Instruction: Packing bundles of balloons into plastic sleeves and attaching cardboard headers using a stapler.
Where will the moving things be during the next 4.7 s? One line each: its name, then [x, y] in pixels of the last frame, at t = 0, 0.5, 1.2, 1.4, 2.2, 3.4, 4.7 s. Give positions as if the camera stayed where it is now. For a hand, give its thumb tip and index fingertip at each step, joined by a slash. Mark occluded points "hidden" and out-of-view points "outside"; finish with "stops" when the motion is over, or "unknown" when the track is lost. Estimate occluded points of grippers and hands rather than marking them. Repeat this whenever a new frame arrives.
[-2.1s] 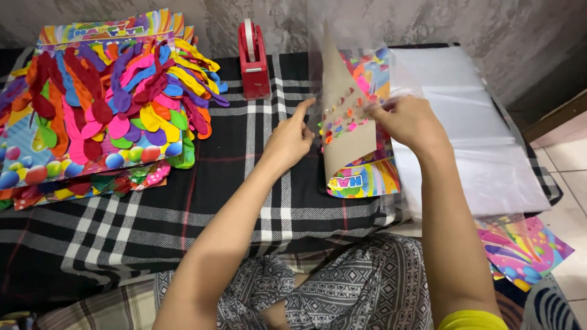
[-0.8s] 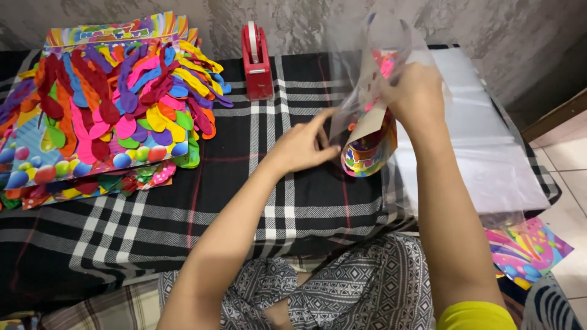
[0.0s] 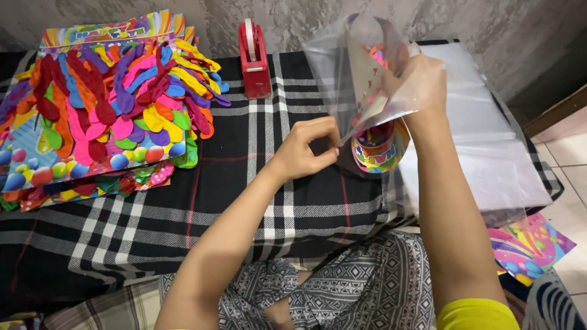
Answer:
colorful cardboard card with balloons: [376, 101] [368, 103] [373, 103] [369, 104] [359, 109] [376, 114] [377, 124]
clear plastic sleeve: [371, 81] [373, 99] [371, 98] [368, 101] [357, 104] [369, 108] [368, 115]
left hand: [333, 152]/[333, 148] [343, 150]/[331, 137] [317, 107]/[310, 98] [316, 105]/[305, 92] [300, 117]/[284, 95] [317, 122]/[297, 100] [309, 118]/[297, 101]
right hand: [391, 78]/[408, 80] [382, 76]/[394, 98] [390, 128]/[405, 99] [369, 105]/[382, 86] [308, 172]/[306, 137] [336, 134]/[330, 123] [324, 166]/[326, 135]

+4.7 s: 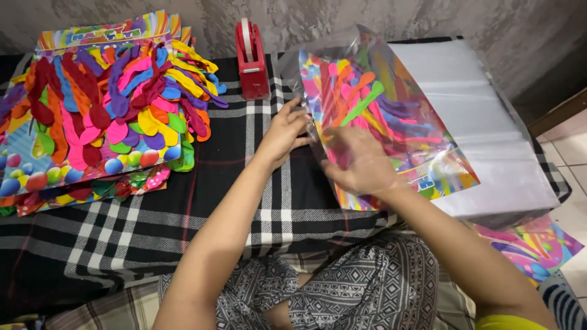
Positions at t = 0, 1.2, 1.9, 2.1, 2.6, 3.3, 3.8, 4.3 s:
colorful cardboard card with balloons: [378, 124] [386, 138] [388, 135] [377, 125] [308, 133] [313, 146] [304, 144] [304, 144]
clear plastic sleeve: [369, 115] [372, 127] [377, 125] [364, 116] [291, 130] [294, 146] [287, 144] [287, 144]
red tape dispenser: [251, 61] [251, 61] [251, 61] [251, 61] [251, 61] [251, 61] [251, 61] [232, 35]
left hand: [308, 117]/[296, 99] [304, 121]/[268, 82] [298, 111]/[278, 81] [288, 109]/[271, 83] [228, 165]/[189, 147] [189, 140]/[142, 126] [220, 48]/[224, 48] [220, 27]/[239, 43]
right hand: [323, 167]/[325, 135] [373, 170]/[371, 159] [430, 126]/[432, 119] [422, 121]/[417, 98] [415, 108]/[414, 106] [394, 98]/[413, 72] [280, 73]/[273, 54] [252, 67]/[247, 48]

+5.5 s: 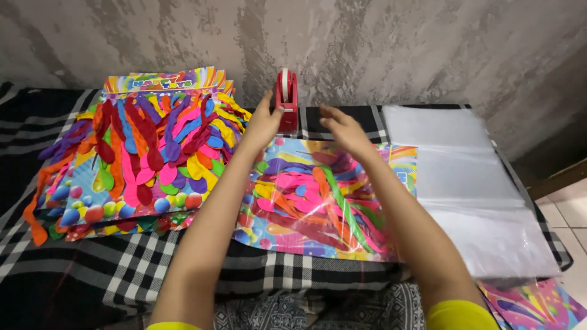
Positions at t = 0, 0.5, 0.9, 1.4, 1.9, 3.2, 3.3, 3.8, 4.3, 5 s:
colorful cardboard card with balloons: [326, 199] [335, 196] [330, 198] [335, 193] [363, 185] [355, 182] [356, 182] [352, 178] [354, 181] [351, 173]
clear plastic sleeve: [312, 198] [320, 193] [314, 196] [321, 191] [354, 183] [352, 181] [353, 180] [351, 177] [353, 180] [348, 172]
left hand: [282, 108]/[271, 94] [308, 179]/[302, 155] [315, 183]/[308, 162] [322, 182]/[315, 160] [318, 185]/[318, 161] [290, 176]/[279, 153] [287, 179]/[277, 156] [287, 183]/[277, 160] [283, 179]/[271, 158] [283, 179]/[271, 159]
right hand: [322, 122]/[320, 109] [413, 145]/[417, 134] [408, 145]/[407, 143] [411, 141]/[405, 142] [438, 141]/[442, 142] [427, 159]/[433, 164] [426, 157]/[433, 162] [430, 146]/[427, 149] [424, 161]/[429, 169] [436, 141]/[430, 143]

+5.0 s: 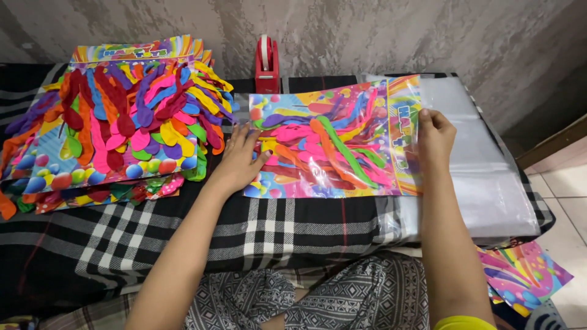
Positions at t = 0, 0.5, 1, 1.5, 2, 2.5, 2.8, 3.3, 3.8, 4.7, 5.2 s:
colorful cardboard card with balloons: [336, 141] [326, 140] [325, 145] [325, 144] [322, 144] [321, 144] [321, 145] [316, 144] [318, 144] [319, 146] [313, 147]
clear plastic sleeve: [334, 141] [328, 140] [327, 145] [327, 144] [325, 144] [324, 144] [323, 145] [320, 144] [321, 144] [323, 146] [317, 147]
left hand: [269, 152]/[258, 132] [271, 154]/[259, 132] [275, 155]/[259, 132] [276, 154]/[259, 132] [276, 154]/[258, 132] [277, 155]/[260, 132] [277, 154]/[260, 132] [277, 154]/[259, 133] [280, 155]/[266, 130] [281, 156]/[266, 131] [284, 162]/[271, 135]
right hand: [424, 111]/[418, 114] [421, 114]/[416, 111] [406, 130]/[408, 132] [411, 125]/[413, 122] [409, 123]/[411, 121] [405, 121]/[412, 119] [394, 132]/[404, 128] [397, 125]/[401, 124] [404, 123]/[410, 118] [400, 128]/[404, 125] [397, 122]/[401, 118]

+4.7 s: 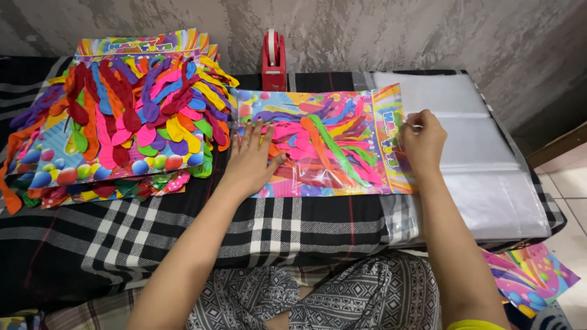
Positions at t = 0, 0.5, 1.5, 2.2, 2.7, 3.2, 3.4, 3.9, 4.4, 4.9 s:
colorful cardboard card with balloons: [324, 144] [317, 144] [372, 119] [359, 122] [356, 126] [352, 120] [354, 122] [357, 121] stops
clear plastic sleeve: [327, 144] [322, 144] [375, 129] [359, 128] [356, 131] [351, 126] [353, 129] [357, 131] stops
left hand: [286, 153]/[270, 128] [289, 160]/[276, 133] [331, 171]/[331, 143] [317, 180]/[319, 170] [308, 175]/[308, 176] [303, 166]/[303, 166] [304, 169]/[304, 170] [302, 166]/[283, 174] [302, 170]/[299, 160] [302, 177]/[296, 155]
right hand: [406, 127]/[410, 123] [403, 121]/[407, 117] [452, 155]/[460, 152] [418, 164]/[426, 153] [416, 174]/[424, 160] [403, 167]/[401, 160] [407, 168]/[411, 162] [419, 176]/[421, 186] [413, 176]/[422, 186] [409, 181]/[421, 178]

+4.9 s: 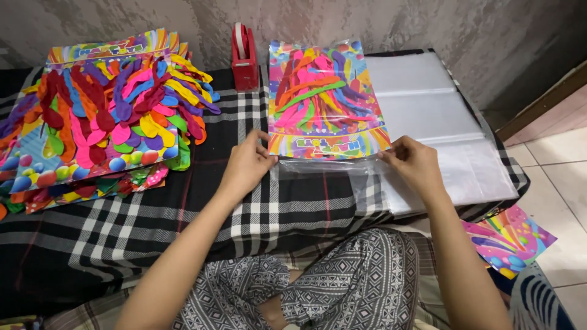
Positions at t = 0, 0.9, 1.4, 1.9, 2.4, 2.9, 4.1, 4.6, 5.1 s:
left hand: [275, 161]/[269, 141] [280, 161]/[276, 153] [278, 157]/[277, 144] [281, 164]/[274, 153] [294, 174]/[291, 171] [297, 171]/[301, 159] [306, 156]/[303, 144] [291, 140]/[285, 118] [290, 143]/[284, 120]
right hand: [381, 157]/[391, 153] [383, 155]/[392, 150] [381, 154]/[387, 148] [379, 158]/[386, 146] [356, 175]/[355, 172] [339, 179]/[348, 177] [314, 116]/[338, 99] [313, 113]/[325, 94] [315, 109]/[332, 94]

